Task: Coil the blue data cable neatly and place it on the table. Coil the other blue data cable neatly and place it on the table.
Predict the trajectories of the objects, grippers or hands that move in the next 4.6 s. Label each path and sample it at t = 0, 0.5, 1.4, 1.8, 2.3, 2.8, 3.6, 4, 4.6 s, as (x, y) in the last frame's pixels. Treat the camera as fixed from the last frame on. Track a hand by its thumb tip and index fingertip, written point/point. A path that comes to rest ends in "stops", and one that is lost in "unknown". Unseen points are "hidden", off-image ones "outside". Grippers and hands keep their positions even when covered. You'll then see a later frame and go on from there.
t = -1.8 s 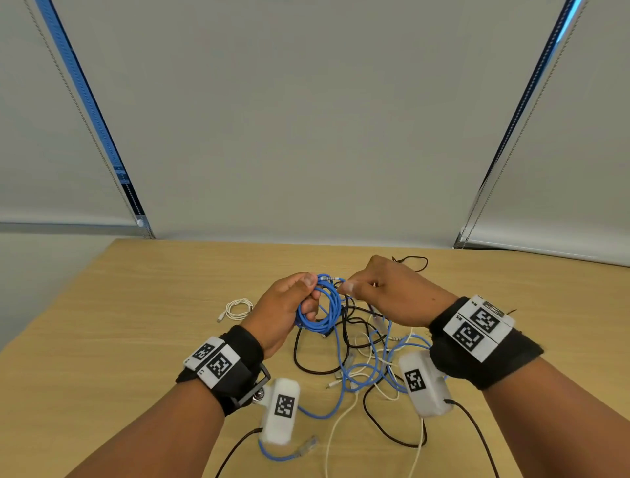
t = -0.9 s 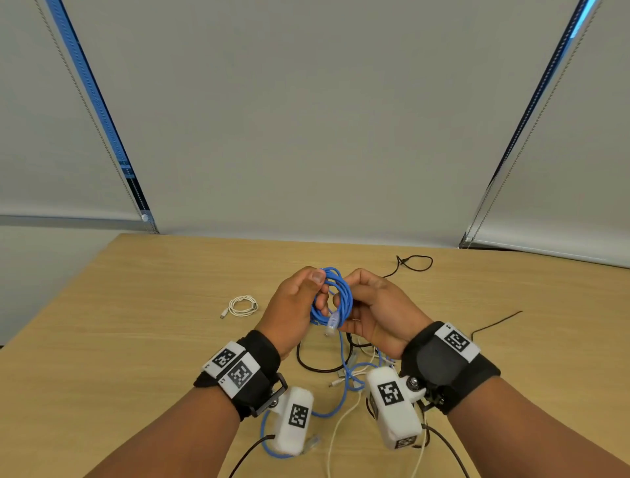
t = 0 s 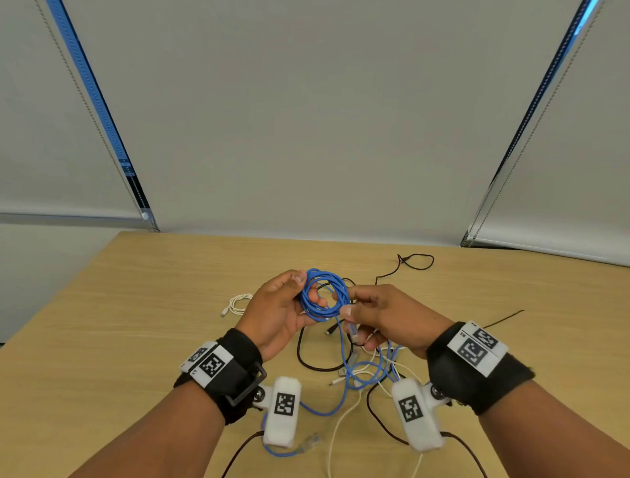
blue data cable: (325, 295) (321, 316) (253, 333) (230, 333) (231, 326) stops
blue data cable: (344, 394) (344, 394) (344, 394) (334, 408) (315, 347) (315, 271) (345, 264) (338, 268) (321, 286)
left hand: (306, 276)/(311, 285) (305, 305)/(311, 304) (253, 323)/(251, 322) (228, 323)/(223, 318) (283, 375)/(280, 374) (255, 241)/(268, 264) (330, 262)/(350, 280) (324, 263)/(327, 292) (317, 240)/(331, 250)
right hand: (340, 308)/(330, 300) (334, 318)/(344, 330) (306, 358)/(299, 346) (332, 390)/(326, 386) (330, 352)/(335, 358) (360, 296)/(360, 311) (356, 260)/(346, 267) (352, 255)/(350, 262) (329, 309)/(334, 320)

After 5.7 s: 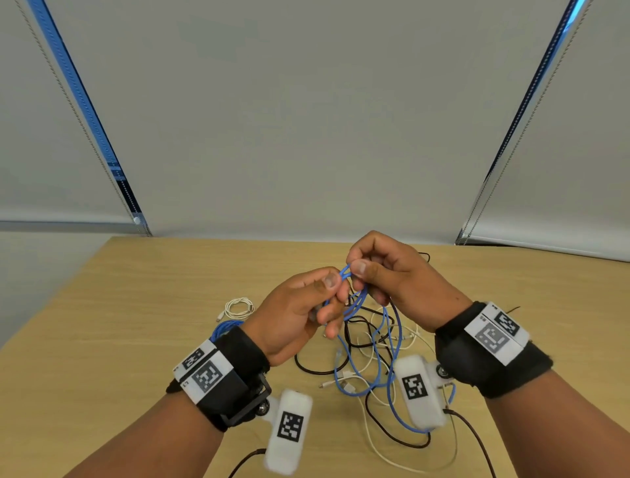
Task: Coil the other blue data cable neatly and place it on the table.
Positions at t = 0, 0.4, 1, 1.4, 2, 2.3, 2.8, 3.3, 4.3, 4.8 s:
blue data cable: (348, 293) (309, 241) (356, 279) (330, 266) (324, 282) (347, 283) (315, 248) (291, 251) (327, 299) (332, 297)
left hand: (337, 275)/(345, 300) (299, 223)/(312, 235) (344, 267)/(353, 294) (314, 244)/(318, 273) (318, 265)/(327, 286) (333, 269)/(348, 297) (289, 225)/(300, 253) (262, 226)/(280, 249) (312, 279)/(321, 299) (314, 280)/(323, 299)
right hand: (352, 262)/(352, 267) (335, 337)/(323, 335) (366, 255)/(367, 266) (359, 255)/(359, 270) (331, 299)/(331, 315) (357, 260)/(342, 258) (365, 258)/(357, 258) (344, 331)/(326, 325) (355, 294)/(354, 304) (365, 283)/(353, 271)

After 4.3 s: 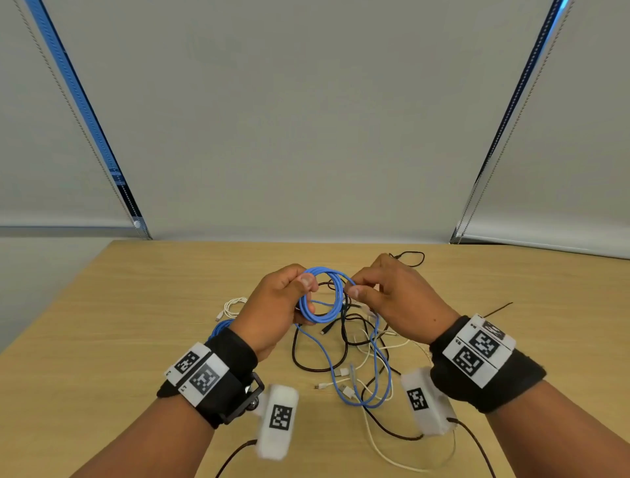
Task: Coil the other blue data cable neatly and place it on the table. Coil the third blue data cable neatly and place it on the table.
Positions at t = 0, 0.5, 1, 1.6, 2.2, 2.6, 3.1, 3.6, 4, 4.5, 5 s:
blue data cable: (322, 295) (325, 292) (319, 277) (303, 272) (313, 287) (316, 313) (311, 324) (236, 335) (231, 333) (228, 329) (228, 329)
blue data cable: (351, 375) (351, 375) (351, 375) (351, 375) (351, 375) (351, 375) (351, 375) (351, 375) (291, 341) (317, 301) (353, 287)
left hand: (307, 276)/(315, 294) (309, 276)/(318, 295) (305, 275)/(319, 286) (284, 262)/(297, 274) (299, 273)/(312, 280) (309, 280)/(317, 296) (313, 301)/(318, 308) (233, 320)/(235, 322) (238, 320)/(236, 315) (309, 314)/(322, 324) (302, 307)/(314, 317)
right hand: (349, 289)/(348, 299) (358, 279)/(346, 267) (326, 282)/(316, 284) (335, 308)/(338, 313) (327, 292)/(328, 282) (321, 290)/(318, 287) (324, 281)/(327, 285) (331, 337)/(324, 337) (314, 342)/(313, 343) (346, 272)/(343, 278) (400, 216)/(390, 213)

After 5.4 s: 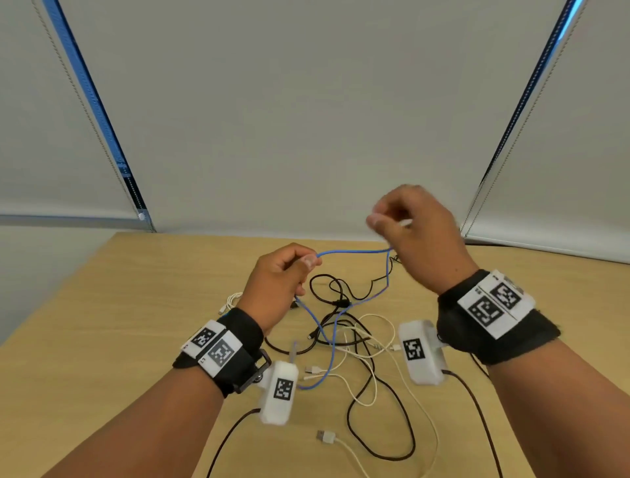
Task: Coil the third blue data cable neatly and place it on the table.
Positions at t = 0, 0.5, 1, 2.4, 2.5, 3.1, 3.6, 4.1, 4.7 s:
blue data cable: (359, 271) (377, 220) (360, 265) (373, 274) (374, 271) (364, 272) (389, 264) (366, 252) (339, 274)
left hand: (308, 258)/(323, 264) (310, 275)/(324, 283) (320, 279)/(331, 293) (346, 281)/(353, 300) (341, 275)/(345, 299) (326, 253)/(332, 270) (360, 259)/(370, 282) (324, 245)/(332, 266) (322, 276)/(327, 295)
right hand: (368, 216)/(376, 213) (426, 193)/(416, 198) (377, 254)/(378, 263) (361, 268)/(363, 272) (358, 266)/(358, 269) (358, 284)/(357, 296) (373, 245)/(368, 258) (353, 271)/(333, 268) (340, 291)/(342, 301)

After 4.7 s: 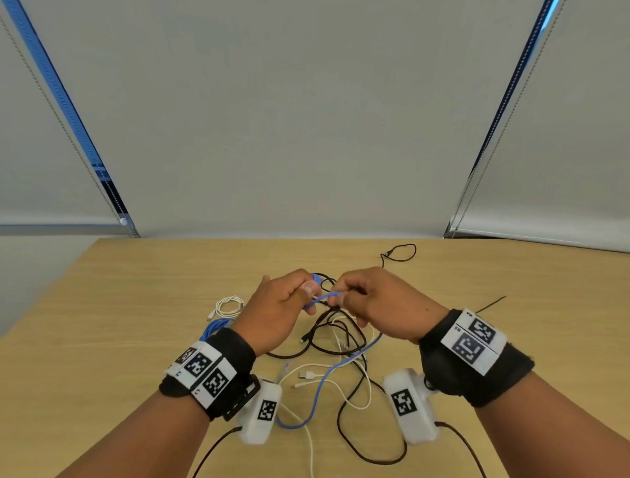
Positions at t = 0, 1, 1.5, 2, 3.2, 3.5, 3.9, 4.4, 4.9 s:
blue data cable: (321, 294) (298, 265) (298, 251) (317, 268) (340, 266) (294, 232) (305, 250) (334, 283) (326, 295)
long white cable: (305, 419) (334, 385) (355, 236) (440, 375) stops
left hand: (311, 280)/(318, 299) (272, 265)/(276, 282) (279, 253)/(285, 271) (296, 252)/(308, 270) (316, 246)/(326, 269) (266, 212)/(281, 231) (300, 234)/(308, 250) (323, 265)/(332, 279) (317, 279)/(324, 291)
right hand: (331, 295)/(333, 305) (337, 380)/(337, 386) (375, 214)/(369, 219) (331, 278)/(325, 265) (333, 244)/(327, 250) (350, 246)/(341, 250) (323, 284)/(324, 291) (331, 250)/(338, 260) (345, 257)/(339, 264)

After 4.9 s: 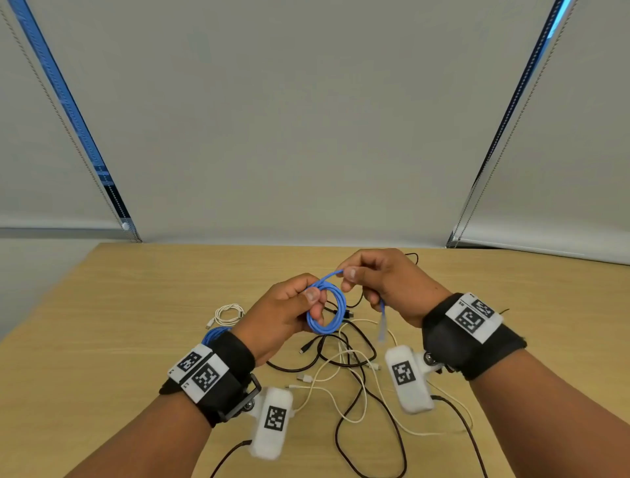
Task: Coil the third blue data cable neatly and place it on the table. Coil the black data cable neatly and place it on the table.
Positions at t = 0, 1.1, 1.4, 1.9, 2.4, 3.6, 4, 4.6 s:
blue data cable: (326, 307) (312, 287) (296, 290) (297, 291) (319, 287) (295, 307) (303, 314) (230, 343)
left hand: (317, 290)/(324, 303) (306, 276)/(312, 286) (286, 278)/(288, 287) (284, 284)/(295, 292) (300, 284)/(313, 288) (283, 300)/(294, 292) (294, 306)/(302, 309) (222, 334)/(227, 336)
right hand: (346, 269)/(340, 276) (320, 295)/(315, 301) (320, 287)/(318, 300) (333, 282)/(326, 283) (346, 271)/(342, 265) (323, 322)/(310, 298) (324, 314)/(316, 311) (298, 355)/(292, 357)

